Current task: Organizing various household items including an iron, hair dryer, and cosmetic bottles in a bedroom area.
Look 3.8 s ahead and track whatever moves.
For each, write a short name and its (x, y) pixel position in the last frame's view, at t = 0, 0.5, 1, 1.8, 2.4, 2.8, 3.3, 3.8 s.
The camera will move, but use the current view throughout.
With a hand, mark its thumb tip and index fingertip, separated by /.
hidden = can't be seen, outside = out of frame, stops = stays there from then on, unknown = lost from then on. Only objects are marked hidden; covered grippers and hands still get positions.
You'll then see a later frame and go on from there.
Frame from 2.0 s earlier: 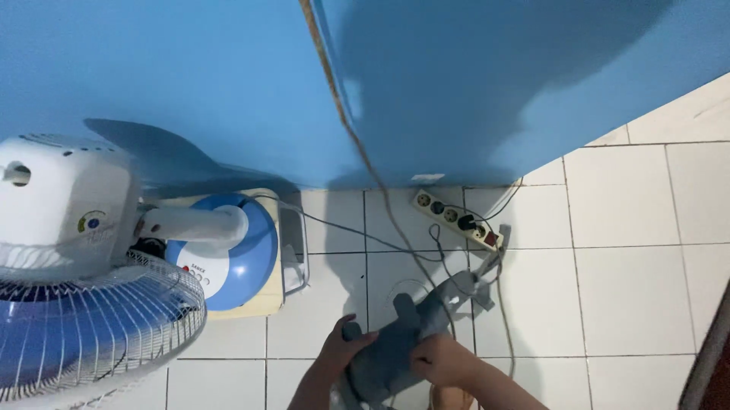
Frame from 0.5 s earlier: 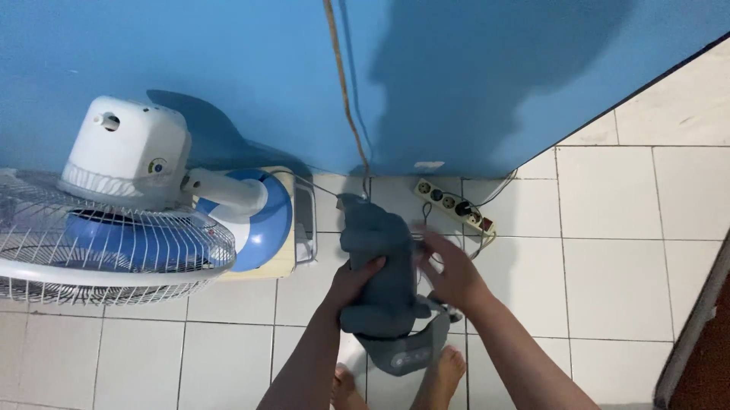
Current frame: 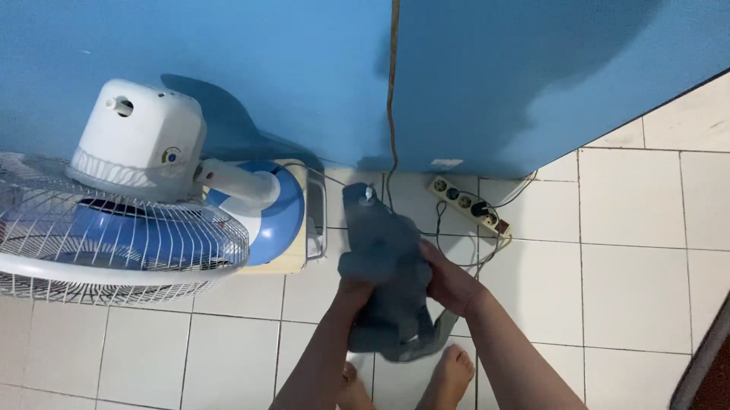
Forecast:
gray fabric massager with straps: (390, 279) (378, 271) (369, 269) (391, 289) (395, 316) (377, 300) (362, 291) (384, 311)
left hand: (384, 270)/(371, 257) (370, 269)/(364, 249) (367, 278)/(359, 251) (379, 300)/(370, 271) (394, 318)/(379, 296) (372, 316)/(361, 304) (353, 289)/(347, 288) (376, 308)/(369, 282)
right hand: (422, 244)/(414, 238) (378, 202)/(385, 208) (384, 231)/(389, 203) (398, 227)/(403, 214) (441, 244)/(438, 239) (374, 261)/(385, 255) (387, 234)/(395, 234) (416, 267)/(403, 279)

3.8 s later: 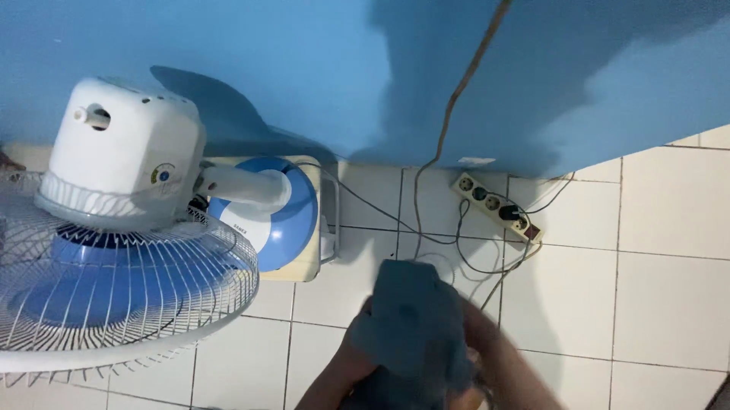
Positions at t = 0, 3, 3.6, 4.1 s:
gray fabric massager with straps: (408, 333) (331, 369) outside (77, 333)
left hand: (401, 334)/(392, 302) (326, 386)/(326, 376) outside (19, 341)/(65, 325)
right hand: (444, 283)/(427, 292) (333, 407)/(346, 383) outside/(188, 406) (88, 324)/(151, 313)

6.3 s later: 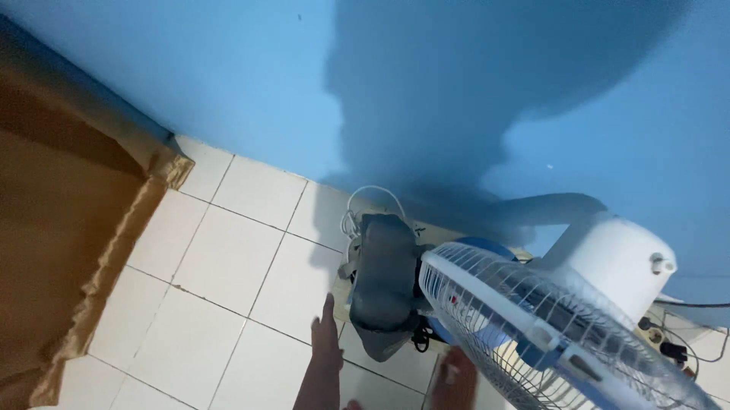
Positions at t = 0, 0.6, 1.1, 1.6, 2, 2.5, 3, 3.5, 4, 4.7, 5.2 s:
gray fabric massager with straps: (384, 282) (384, 282) (384, 282) (389, 221) (390, 223) (384, 229) (384, 229) (384, 229) (384, 229) hidden hidden
cream plastic stool: (436, 330) (427, 335) (411, 309) (412, 302) (412, 302) (412, 302) (412, 302) (412, 302) hidden hidden hidden
left hand: (333, 295)/(322, 308) (341, 295)/(364, 288) (339, 278)/(340, 278) (390, 243)/(357, 215) (388, 240)/(348, 223) (376, 297)/(339, 277) outside outside unknown
right hand: (444, 372)/(451, 361) (457, 337)/(472, 320) (477, 336)/(469, 338) (443, 386)/(432, 364) (466, 339)/(462, 346) (440, 342)/(442, 333) outside unknown

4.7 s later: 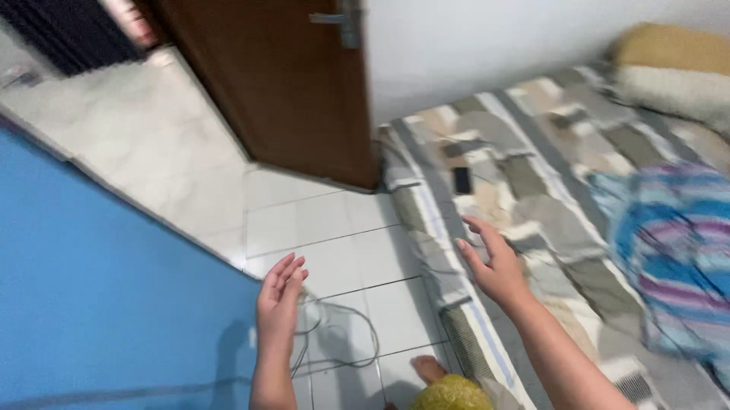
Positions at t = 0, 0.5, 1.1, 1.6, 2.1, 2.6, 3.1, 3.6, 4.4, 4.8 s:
left hand: (296, 272)/(293, 256) (466, 268)/(463, 247) outside outside outside outside outside outside outside outside
right hand: (459, 244)/(466, 219) (690, 364)/(709, 341) outside outside unknown

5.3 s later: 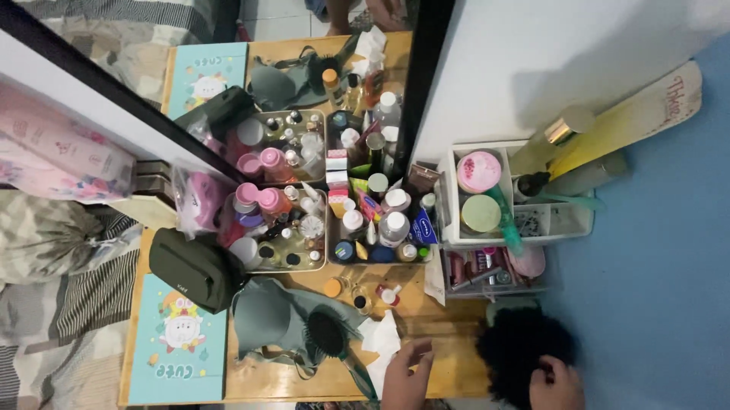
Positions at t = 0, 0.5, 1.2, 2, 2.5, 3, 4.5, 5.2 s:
black fuzzy cloth: (525, 351) (521, 326) stops
amber pump bottle with white top: (388, 295) (389, 299) (438, 232) (389, 274) (339, 226) (325, 221) stops
clear bottle with orange cap: (336, 287) (336, 287) (333, 285) (255, 253) (265, 241) (275, 242) (265, 230) (265, 230)
small bottle with black cap: (360, 301) (360, 301) (360, 301) (360, 301) (360, 301) (360, 301) (284, 253) (295, 258)
dark green hairbrush: (333, 342) (333, 342) (333, 342) (333, 342) (333, 342) (333, 342) (333, 342) (319, 324)
left hand: (429, 356)/(427, 343) (357, 324)/(356, 315) (341, 287)/(323, 273) (268, 248)/(245, 242) (270, 241)/(248, 231) (276, 249)/(261, 229) (288, 274)/(283, 258) (289, 301)/(281, 284)
right hand: (536, 371)/(544, 362) (388, 315)/(402, 285) (421, 233)/(434, 223) (381, 284)/(390, 266) (329, 232)/(340, 221) (342, 256)/(348, 247) (281, 255)/(275, 240) (308, 341)/(321, 297)

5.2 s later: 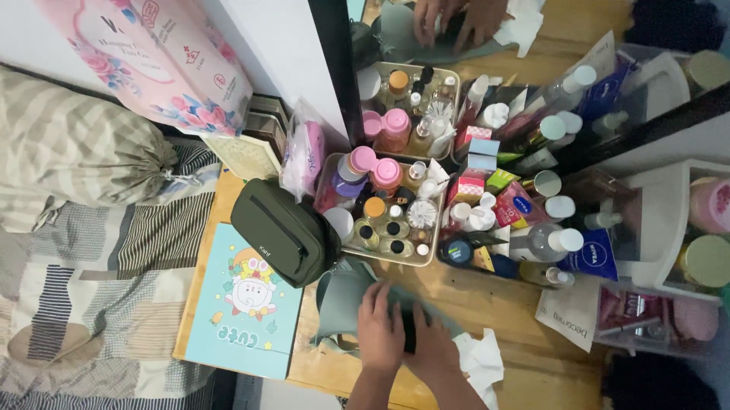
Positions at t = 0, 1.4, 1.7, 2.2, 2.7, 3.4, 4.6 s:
dark green hairbrush: (408, 330) (510, 252) (509, 264) stops
crumpled white tissue: (481, 364) (481, 364) (481, 364) outside outside outside hidden
gray-green bra: (348, 305) (348, 305) (348, 305) (379, 316) (420, 338) (484, 393) outside
left hand: (396, 305)/(389, 282) (452, 281)/(453, 262) (468, 335)/(468, 309) (390, 306)/(367, 284) (381, 328)/(352, 306) (485, 386)/(487, 380) outside
right hand: (400, 350)/(418, 302) (513, 269)/(548, 243) (507, 356)/(526, 327) outside/(446, 405) (368, 325)/(394, 306) (484, 368)/(474, 334) outside

